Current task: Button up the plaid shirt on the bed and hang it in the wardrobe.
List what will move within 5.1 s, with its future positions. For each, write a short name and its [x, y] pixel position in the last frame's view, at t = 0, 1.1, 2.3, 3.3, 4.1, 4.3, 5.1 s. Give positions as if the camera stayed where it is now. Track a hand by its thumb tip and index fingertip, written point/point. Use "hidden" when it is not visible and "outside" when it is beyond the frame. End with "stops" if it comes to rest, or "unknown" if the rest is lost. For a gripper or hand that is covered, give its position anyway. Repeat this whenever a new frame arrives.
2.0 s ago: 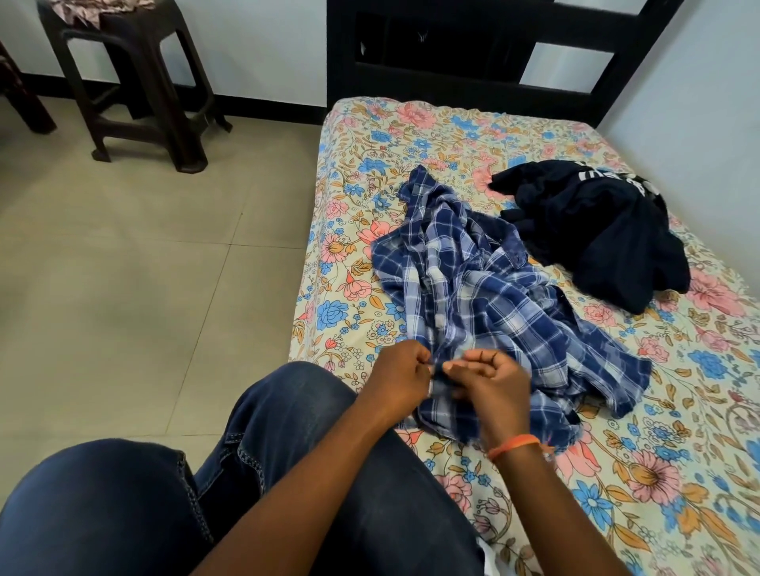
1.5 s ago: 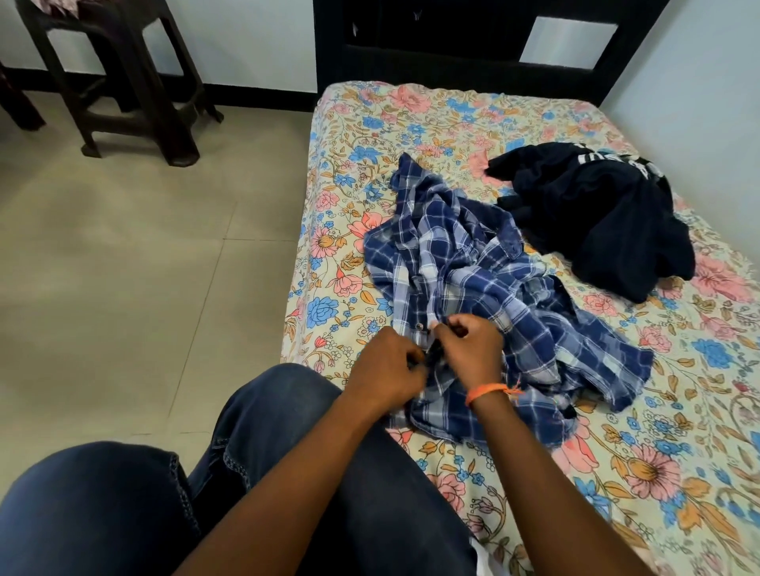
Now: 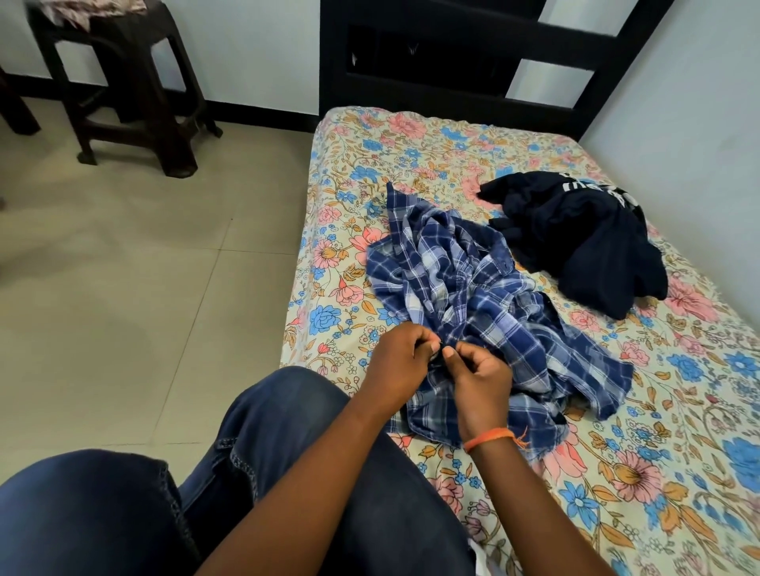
left hand: [434, 340]/[438, 346] [429, 342]/[435, 355] [425, 337]/[425, 356] [428, 341]/[428, 360] [457, 346]/[445, 333] [429, 331]/[429, 321] [444, 310]/[445, 310]
right hand: [445, 350]/[443, 347] [438, 352]/[441, 355] [440, 345]/[434, 352] [442, 353]/[434, 358] [453, 329]/[453, 328] [464, 325]/[467, 321] [456, 315]/[458, 313]

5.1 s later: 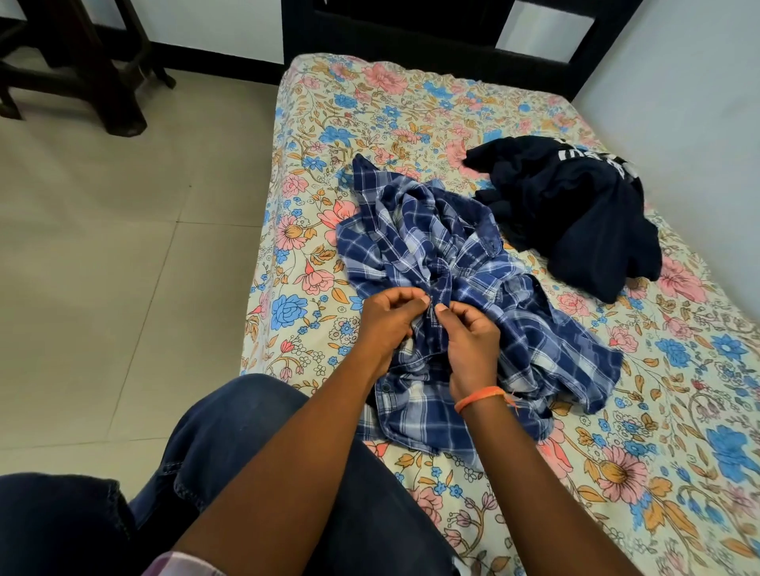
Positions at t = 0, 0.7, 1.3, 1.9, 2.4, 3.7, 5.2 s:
blue plaid shirt: [457, 302] [459, 317] [465, 318] stops
left hand: [425, 300]/[426, 299] [419, 333]/[421, 339] [418, 340]/[421, 347] [426, 338]/[424, 350] [414, 338]/[419, 351] [427, 356]/[422, 365] [389, 301]/[390, 269]
right hand: [439, 306]/[440, 304] [433, 339]/[429, 335] [435, 355]/[432, 344] [428, 346]/[430, 345] [421, 352]/[427, 347] [429, 319]/[435, 314] [474, 306]/[483, 295]

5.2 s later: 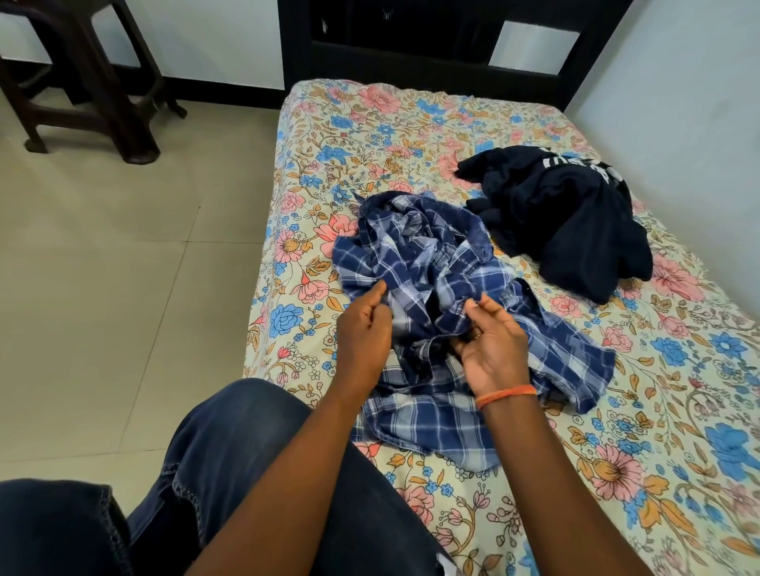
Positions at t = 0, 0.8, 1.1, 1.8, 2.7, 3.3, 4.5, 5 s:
left hand: [377, 306]/[378, 277] [393, 304]/[393, 299] [402, 313]/[408, 310] [398, 309]/[394, 317] [398, 320]/[406, 332] [413, 327]/[418, 336] [420, 360]/[415, 325] [427, 362]/[418, 325]
right hand: [459, 309]/[467, 298] [428, 321]/[437, 309] [430, 313]/[433, 310] [423, 320]/[426, 320] [423, 330]/[420, 321] [418, 333]/[415, 337] [420, 305]/[441, 331] [431, 301]/[443, 333]

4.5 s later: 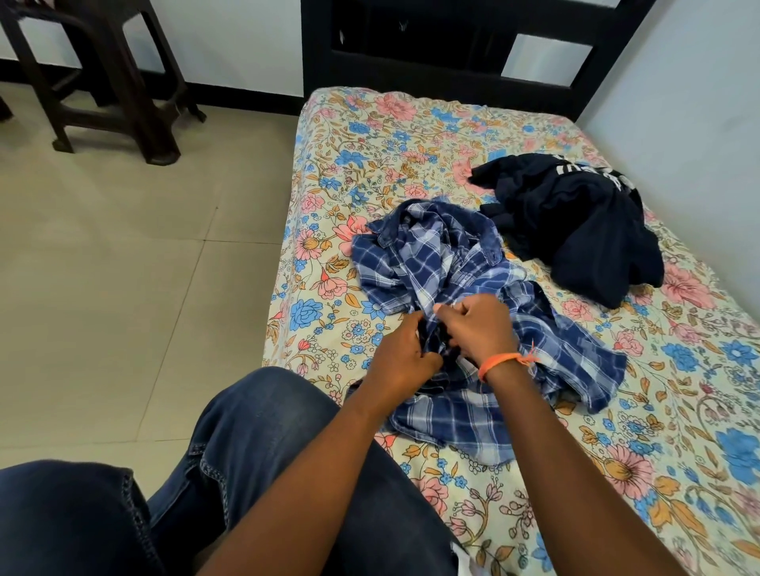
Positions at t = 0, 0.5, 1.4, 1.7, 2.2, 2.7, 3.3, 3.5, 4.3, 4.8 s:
left hand: [437, 355]/[432, 321] [444, 357]/[435, 321] [411, 316]/[417, 308] [420, 313]/[426, 309] [402, 313]/[416, 316] [393, 303]/[411, 306] [408, 311]/[414, 309] [414, 306]/[418, 306] [428, 322]/[435, 325] [428, 324]/[437, 325]
right hand: [438, 302]/[457, 328] [447, 298]/[458, 331] [439, 311]/[453, 309] [456, 312]/[455, 298] [441, 307]/[442, 292] [440, 314]/[437, 299] [408, 310]/[423, 296] [417, 323]/[430, 309] [446, 325]/[457, 300] [443, 328]/[449, 317]

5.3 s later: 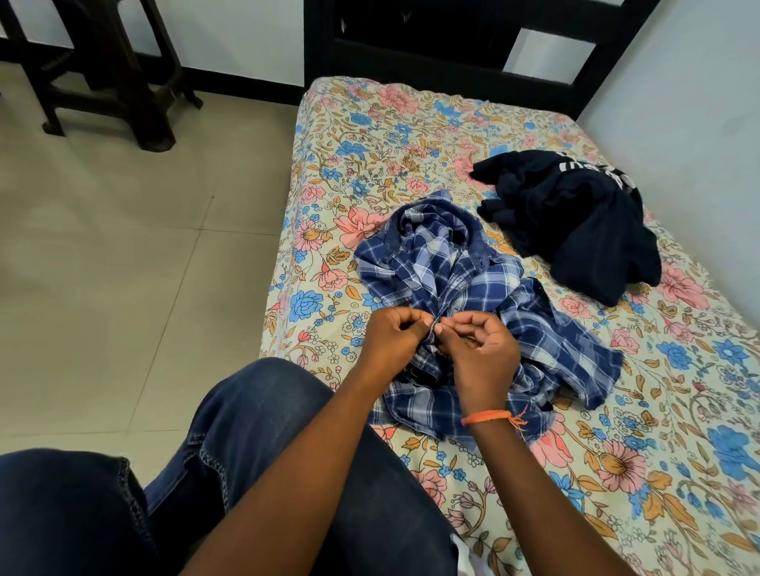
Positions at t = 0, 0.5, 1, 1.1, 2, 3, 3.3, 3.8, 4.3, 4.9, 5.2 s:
blue plaid shirt: [465, 321] [464, 321] [464, 322] [464, 322] [465, 323] [469, 325] [469, 325] [474, 323] [481, 325] [476, 325] [474, 325]
left hand: [428, 320]/[436, 319] [430, 319]/[434, 321] [427, 323]/[426, 320] [424, 322]/[425, 324] [419, 315]/[420, 330] [450, 337]/[443, 341] [406, 291]/[415, 297] [432, 282]/[426, 303] [432, 320]/[436, 321] [423, 322]/[430, 323] [429, 320]/[433, 324]
right hand: [438, 327]/[453, 319] [434, 326]/[448, 315] [432, 324]/[445, 310] [431, 323]/[443, 310] [430, 330]/[443, 315] [455, 289]/[457, 293] [465, 294]/[468, 294] [470, 287]/[469, 294] [449, 313]/[447, 307] [437, 329]/[436, 325] [446, 319]/[444, 314]

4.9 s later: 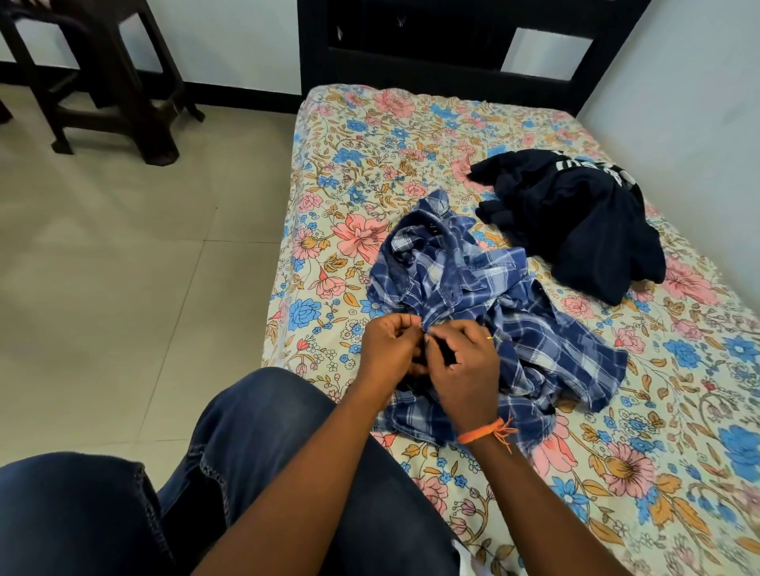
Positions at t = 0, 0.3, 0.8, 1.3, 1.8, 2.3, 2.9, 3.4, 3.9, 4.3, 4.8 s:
blue plaid shirt: [473, 330] [471, 330] [473, 331] [475, 330] [477, 328] [479, 332] [483, 343] [483, 353] [481, 347] [473, 348] [474, 353]
left hand: [420, 328]/[427, 329] [426, 326]/[430, 330] [423, 328]/[429, 330] [430, 329]/[434, 331] [419, 325]/[421, 340] [443, 341]/[440, 345] [432, 256]/[405, 276] [425, 355]/[433, 348] [354, 324]/[359, 322] [367, 317]/[367, 303] [362, 283]/[375, 252]
right hand: [433, 335]/[433, 331] [443, 324]/[440, 319] [441, 338]/[432, 328] [429, 334]/[431, 332] [438, 333]/[431, 337] [429, 287]/[450, 267] [504, 307]/[505, 304] [410, 272]/[438, 296] [396, 312]/[398, 321] [431, 310]/[428, 323] [392, 295]/[386, 294]

